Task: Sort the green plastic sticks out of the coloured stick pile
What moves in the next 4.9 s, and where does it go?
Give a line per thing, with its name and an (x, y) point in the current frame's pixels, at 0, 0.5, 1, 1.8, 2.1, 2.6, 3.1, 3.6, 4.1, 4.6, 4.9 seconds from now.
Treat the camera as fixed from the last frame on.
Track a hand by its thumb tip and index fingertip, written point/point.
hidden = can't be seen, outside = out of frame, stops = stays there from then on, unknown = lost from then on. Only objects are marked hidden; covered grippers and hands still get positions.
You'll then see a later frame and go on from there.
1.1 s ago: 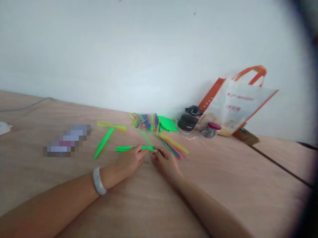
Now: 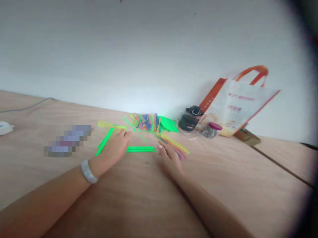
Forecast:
green plastic stick: (130, 132) (112, 128) (106, 145) (106, 145) (106, 145) (106, 145) (106, 145) (106, 145) hidden hidden hidden
green propeller blade: (134, 130) (115, 128) (116, 129) (116, 129) (116, 129) (116, 129) (116, 129) (116, 129) hidden hidden hidden
green plastic stick: hidden (139, 152) (139, 152) (146, 161) (146, 160) (145, 152) (144, 152) (144, 151) (114, 130) (106, 148) (106, 148)
green propeller blade: hidden hidden (164, 143) (164, 143) (163, 142) (154, 148) (148, 147) (146, 148) (117, 130) stops
left hand: (128, 139)/(133, 136) (113, 135)/(115, 134) (139, 154)/(143, 152) (144, 161)/(143, 159) (143, 158)/(142, 158) (141, 154)/(148, 151) (142, 153)/(146, 153) (139, 154)/(143, 155) (116, 134)/(117, 133) (139, 153)/(138, 154) (144, 164)/(144, 163)
right hand: (160, 147)/(157, 142) (171, 144)/(169, 142) (168, 148)/(167, 148) (168, 146)/(168, 148) (169, 147)/(167, 147) (158, 153)/(153, 150) (153, 154)/(146, 151) (150, 156)/(143, 152) (168, 146)/(165, 142) (172, 145)/(171, 145) (171, 147)/(170, 146)

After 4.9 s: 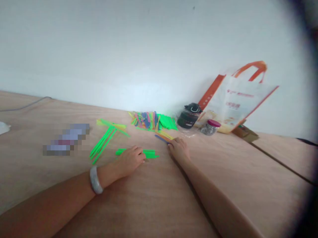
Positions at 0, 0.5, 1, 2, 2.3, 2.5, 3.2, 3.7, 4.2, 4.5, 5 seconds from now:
green plastic stick: (146, 157) (148, 155) (147, 147) (144, 143) (119, 130) (116, 130) (111, 146) stops
blue propeller blade: (166, 141) (159, 141) (152, 144) (147, 139) (121, 127) stops
green plastic stick: hidden hidden hidden hidden (138, 156) (138, 156) (142, 157) (143, 158) (148, 156) (148, 150) (148, 149)
orange propeller blade: hidden hidden hidden hidden hidden hidden (163, 144) (162, 145) (162, 145) (159, 146) (156, 145)
left hand: (144, 161)/(143, 160) (146, 156)/(146, 156) (141, 153)/(149, 148) (135, 151)/(146, 144) (116, 137)/(122, 134) (115, 136)/(118, 134) (139, 156)/(142, 155) (142, 160)/(140, 158) (145, 159)/(147, 158) (141, 156)/(149, 150) (140, 156)/(147, 150)
right hand: (170, 144)/(170, 144) (162, 144)/(158, 143) (155, 146)/(150, 146) (155, 147)/(151, 140) (169, 141)/(167, 139) (172, 143)/(171, 140) (165, 146)/(164, 143) (165, 147)/(164, 148) (162, 146)/(159, 146) (159, 147)/(155, 149) (157, 147)/(152, 148)

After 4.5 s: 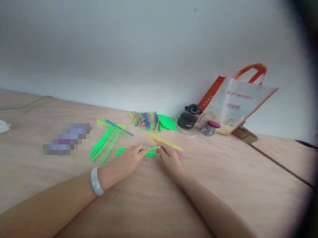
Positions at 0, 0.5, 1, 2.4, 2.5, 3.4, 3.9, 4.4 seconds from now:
green plastic stick: (111, 146) (111, 146) (111, 146) hidden hidden hidden (116, 133) (114, 127)
blue propeller blade: (120, 128) (120, 128) (120, 128) (118, 126) (118, 126) (117, 124) (124, 129) (118, 122)
green plastic stick: (149, 150) (148, 149) (146, 149) (115, 128) (115, 128) hidden hidden hidden
orange propeller blade: (159, 147) (156, 145) (151, 147) (118, 128) (118, 127) hidden hidden hidden
left hand: (142, 156)/(150, 151) (140, 156)/(148, 151) (139, 155)/(147, 151) (112, 134)/(116, 132) (112, 133)/(116, 132) (107, 130)/(109, 129) (113, 135)/(110, 130) (115, 132)/(111, 132)
right hand: (159, 147)/(155, 149) (157, 147)/(153, 148) (153, 152)/(146, 147) (167, 143)/(163, 142) (167, 144)/(163, 142) (167, 144)/(163, 142) (165, 147)/(164, 145) (165, 146)/(165, 147)

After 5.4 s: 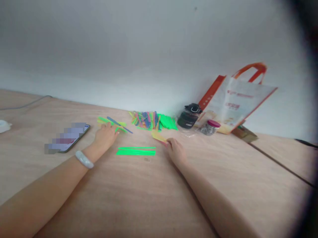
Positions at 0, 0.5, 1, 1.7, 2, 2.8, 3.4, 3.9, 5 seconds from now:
green plastic stick: (116, 131) (116, 143) stops
blue propeller blade: (120, 125) (131, 133) stops
green plastic stick: hidden (146, 155) (146, 152) (146, 149) (146, 148) (109, 125) hidden hidden hidden
orange propeller blade: (163, 141) (163, 141) (158, 144) (150, 146) (149, 145) (112, 123) hidden hidden hidden
green plastic stick: hidden hidden hidden hidden hidden (136, 158) (136, 158) (145, 161) (147, 148)
pink propeller blade: hidden hidden hidden hidden hidden hidden (167, 145) (165, 144) (152, 146)
left hand: (118, 132)/(113, 131) (145, 159)/(147, 154) unknown
right hand: (168, 143)/(166, 142) (165, 144)/(163, 141) (160, 146)/(155, 142) (152, 151)/(146, 148) (152, 153)/(146, 147) (156, 147)/(152, 143) (170, 144)/(168, 144) (168, 146)/(168, 148) (155, 149)/(149, 147)

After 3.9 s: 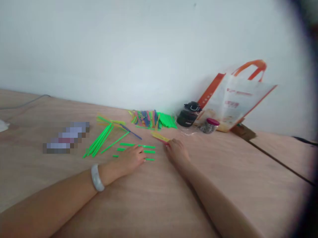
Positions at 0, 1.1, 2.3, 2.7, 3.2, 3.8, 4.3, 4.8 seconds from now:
green plastic stick: (145, 159) (147, 147) (112, 122) hidden hidden hidden hidden hidden
pink propeller blade: (164, 143) (151, 144) (115, 119) hidden hidden hidden hidden hidden
pink propeller blade: hidden (168, 144) (168, 144) (168, 144) (166, 142) (166, 143) (155, 144) (149, 144)
left hand: (145, 160)/(145, 159) (142, 152)/(148, 148) (111, 126)/(114, 124) (131, 137)/(134, 135) (143, 157)/(142, 156) (144, 157)/(147, 155) (143, 153)/(148, 150) (141, 150)/(148, 148)
right hand: (168, 145)/(167, 146) (154, 148)/(149, 146) (159, 142)/(155, 139) (170, 140)/(167, 140) (168, 144)/(169, 146) (169, 144)/(171, 146) (160, 147)/(156, 147) (154, 149)/(147, 145)

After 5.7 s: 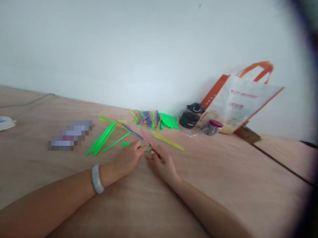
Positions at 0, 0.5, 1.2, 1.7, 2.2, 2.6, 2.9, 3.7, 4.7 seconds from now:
green plastic stick: (146, 147) (114, 122) hidden hidden hidden hidden hidden hidden hidden
pink propeller blade: (149, 143) (117, 119) (115, 121) (115, 121) (115, 121) (115, 121) (115, 121) hidden hidden
green plastic stick: hidden (139, 150) (148, 152) (147, 153) (148, 148) (147, 148) (146, 147) (113, 122) (104, 139)
yellow propeller blade: (169, 142) (165, 140) (167, 143) (157, 145) (152, 146) (151, 147) (150, 147) (115, 120) (117, 120)
green plastic stick: (141, 146) (141, 146) (141, 146) (141, 146) (141, 146) (141, 146) (141, 146) (141, 146) (145, 156)
left hand: (141, 150)/(146, 149) (111, 124)/(116, 121) (146, 155)/(149, 150) (145, 153)/(147, 153) (142, 150)/(149, 148) (141, 150)/(146, 151) (140, 150)/(146, 150) (112, 127)/(116, 125) (146, 156)/(144, 156)
right hand: (152, 151)/(147, 143) (167, 140)/(164, 137) (170, 145)/(169, 147) (160, 148)/(155, 147) (155, 150)/(149, 147) (154, 151)/(147, 148) (152, 152)/(146, 148) (167, 139)/(163, 140) (168, 144)/(167, 146)

